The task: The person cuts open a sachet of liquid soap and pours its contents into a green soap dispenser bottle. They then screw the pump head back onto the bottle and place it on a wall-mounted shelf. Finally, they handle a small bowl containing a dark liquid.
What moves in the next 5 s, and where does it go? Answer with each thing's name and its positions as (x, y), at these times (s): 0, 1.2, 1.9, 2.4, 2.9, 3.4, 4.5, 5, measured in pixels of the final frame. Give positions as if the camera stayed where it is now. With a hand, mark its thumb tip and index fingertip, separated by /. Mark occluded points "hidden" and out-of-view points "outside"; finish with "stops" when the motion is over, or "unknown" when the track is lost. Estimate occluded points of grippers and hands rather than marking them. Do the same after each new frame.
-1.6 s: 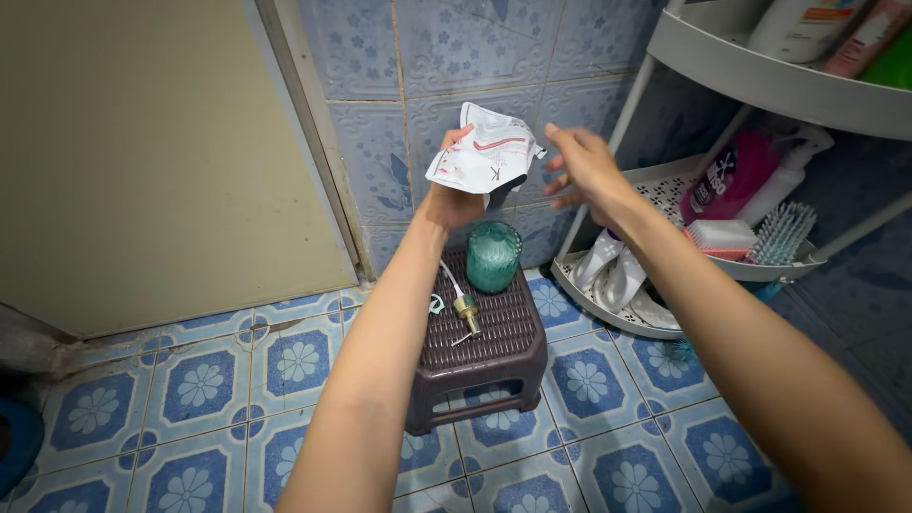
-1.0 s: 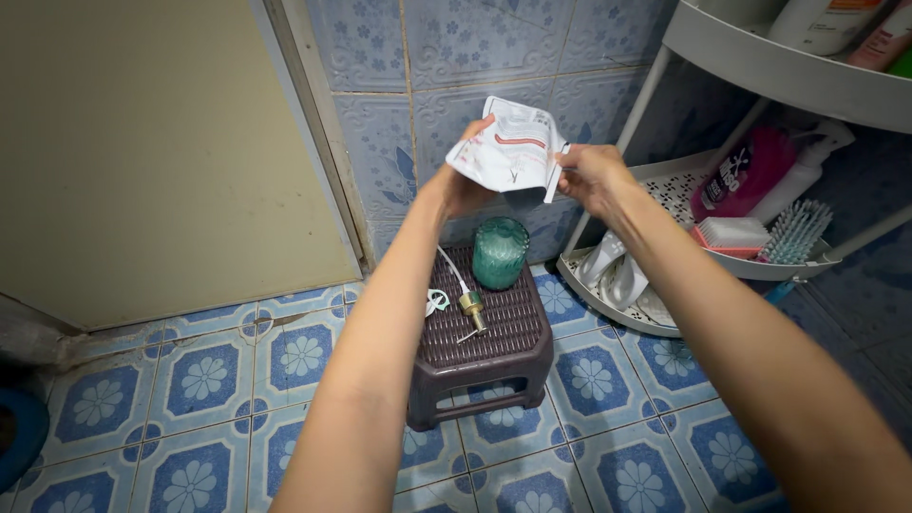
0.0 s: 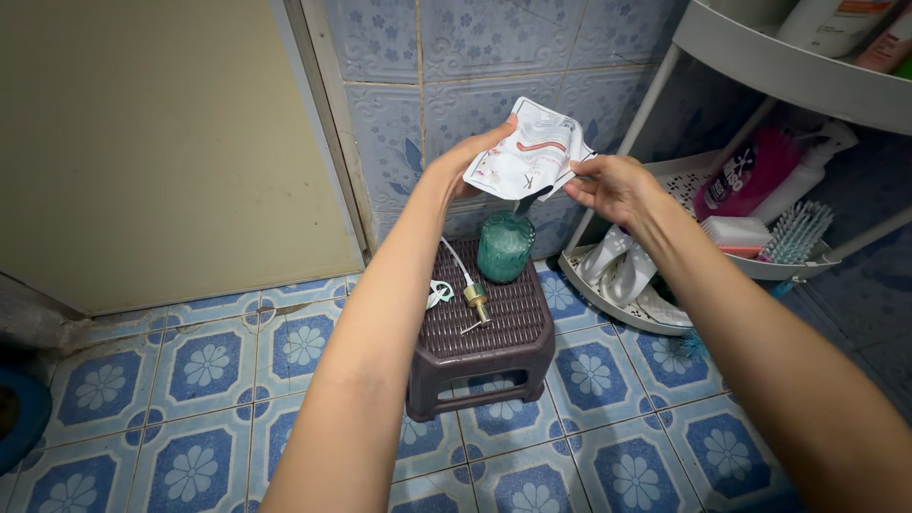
white soap refill pouch: (530, 151) (554, 156) (554, 150) (558, 141) (558, 136) (559, 139) (552, 147) (552, 151)
left hand: (513, 119)/(526, 145) (540, 250)/(488, 198) (490, 147)/(503, 156) (500, 149)/(502, 137) (507, 157)/(505, 135) (505, 164)/(504, 139) (502, 179)/(502, 153) (503, 182)/(501, 156)
right hand: (577, 164)/(571, 165) (607, 174)/(602, 176) (600, 152)/(600, 153) (601, 146)/(604, 143) (599, 147)/(604, 143) (598, 150)/(602, 143) stops

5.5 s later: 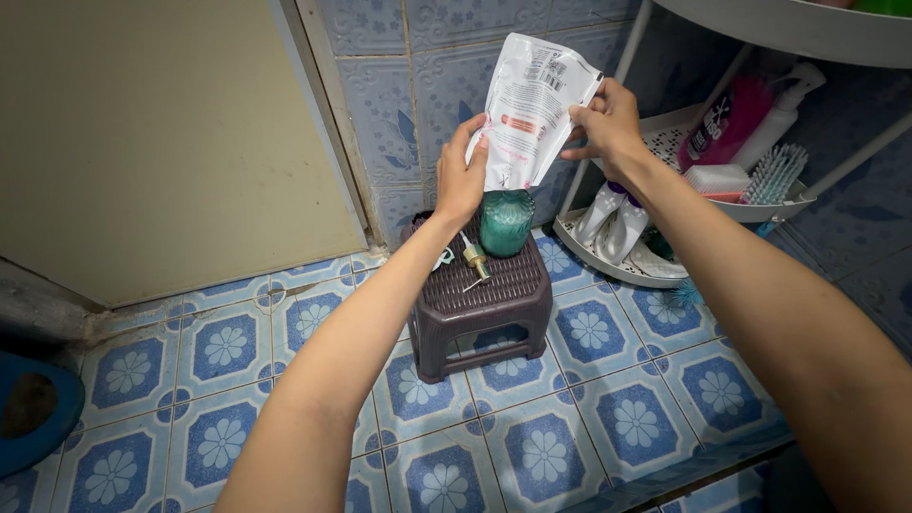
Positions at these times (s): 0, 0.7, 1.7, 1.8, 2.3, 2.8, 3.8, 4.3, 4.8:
white soap refill pouch: (534, 110) (536, 106) (537, 104) (536, 103) (538, 100) (535, 89) stops
left hand: (484, 141)/(483, 118) (495, 140)/(483, 108) (496, 190)/(479, 105) (496, 190)/(478, 106) (497, 188)/(478, 104) (495, 179)/(476, 93) stops
right hand: (575, 109)/(577, 96) (582, 106)/(582, 96) (580, 103)/(582, 93) (580, 102)/(582, 92) (581, 99)/(583, 89) (580, 88)/(582, 73) stops

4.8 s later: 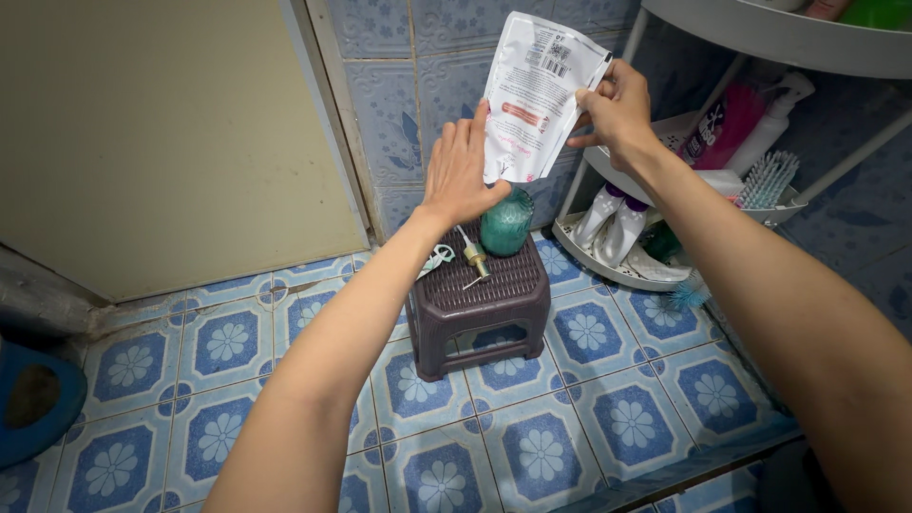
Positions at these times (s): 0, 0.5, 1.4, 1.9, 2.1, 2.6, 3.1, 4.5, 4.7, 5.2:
left hand: (500, 184)/(479, 99) (501, 190)/(480, 107) (496, 185)/(497, 111) (495, 185)/(498, 109) (497, 187)/(497, 110) (497, 187)/(503, 118) stops

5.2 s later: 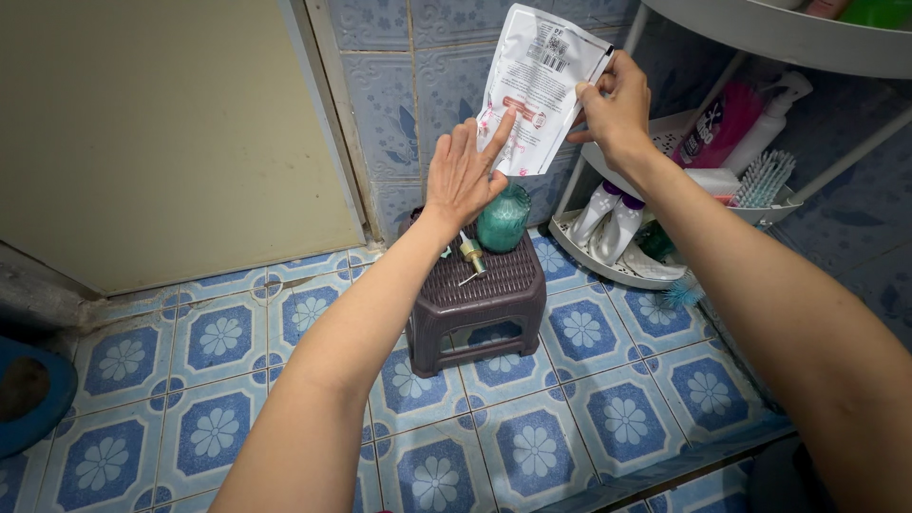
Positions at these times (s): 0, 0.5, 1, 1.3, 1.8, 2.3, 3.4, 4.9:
left hand: (494, 173)/(508, 108) (493, 175)/(509, 111) (494, 180)/(511, 117) (494, 180)/(512, 119) (495, 180)/(512, 119) (492, 181)/(513, 121) (493, 172)/(507, 104) (501, 168)/(483, 95)
right hand: (582, 86)/(587, 71) (582, 89)/(585, 73) (582, 97)/(586, 82) (582, 98)/(586, 81) (582, 100)/(586, 84) (581, 105)/(585, 89) (585, 96)/(589, 80) (593, 95)/(596, 83)

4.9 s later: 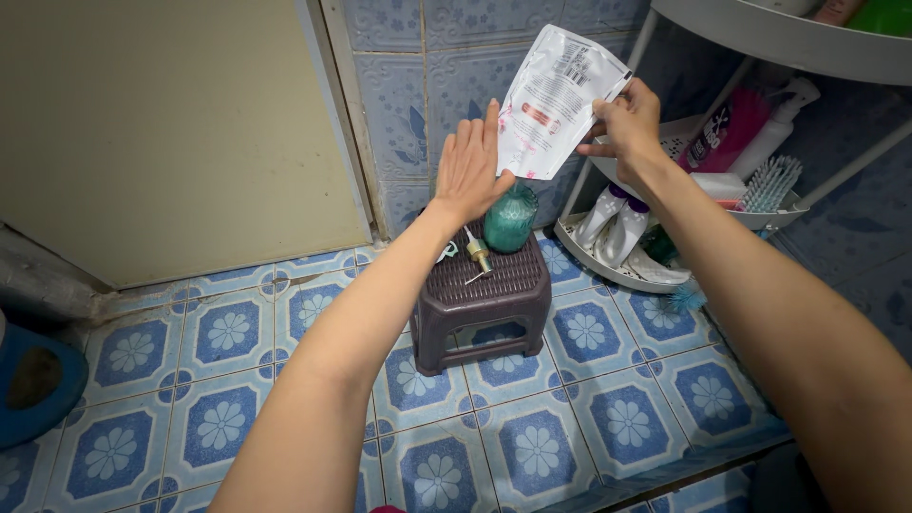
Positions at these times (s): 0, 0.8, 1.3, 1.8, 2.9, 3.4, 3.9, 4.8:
white soap refill pouch: (554, 101) (544, 102) (521, 112) (519, 110) (518, 113) (511, 110) (510, 114) (519, 108)
left hand: (506, 174)/(489, 102) (512, 173)/(482, 134) (509, 175)/(481, 140) (509, 168)/(479, 139) (506, 175)/(481, 141) stops
right hand: (598, 103)/(601, 91) (594, 109)/(611, 92) (566, 177)/(574, 164) (556, 193)/(551, 185) (534, 210)/(522, 176) (529, 208)/(540, 187) (527, 201)/(531, 189) (539, 220)/(517, 182)

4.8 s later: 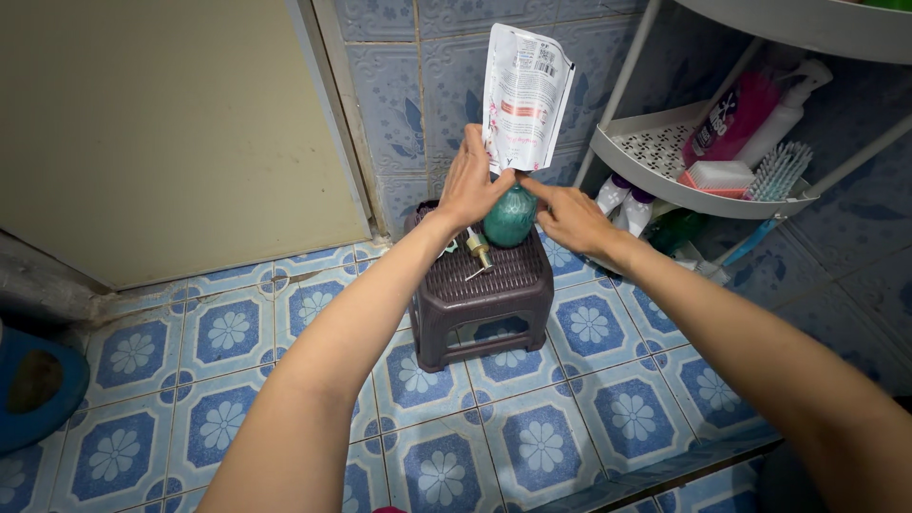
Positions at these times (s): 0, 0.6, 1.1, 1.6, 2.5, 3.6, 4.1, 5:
right hand: (545, 213)/(524, 174) (549, 201)/(528, 180) (548, 209)/(540, 160) (543, 194)/(551, 185) (552, 197)/(553, 185) (560, 219)/(522, 176) (561, 201)/(530, 180) (556, 214)/(527, 179)

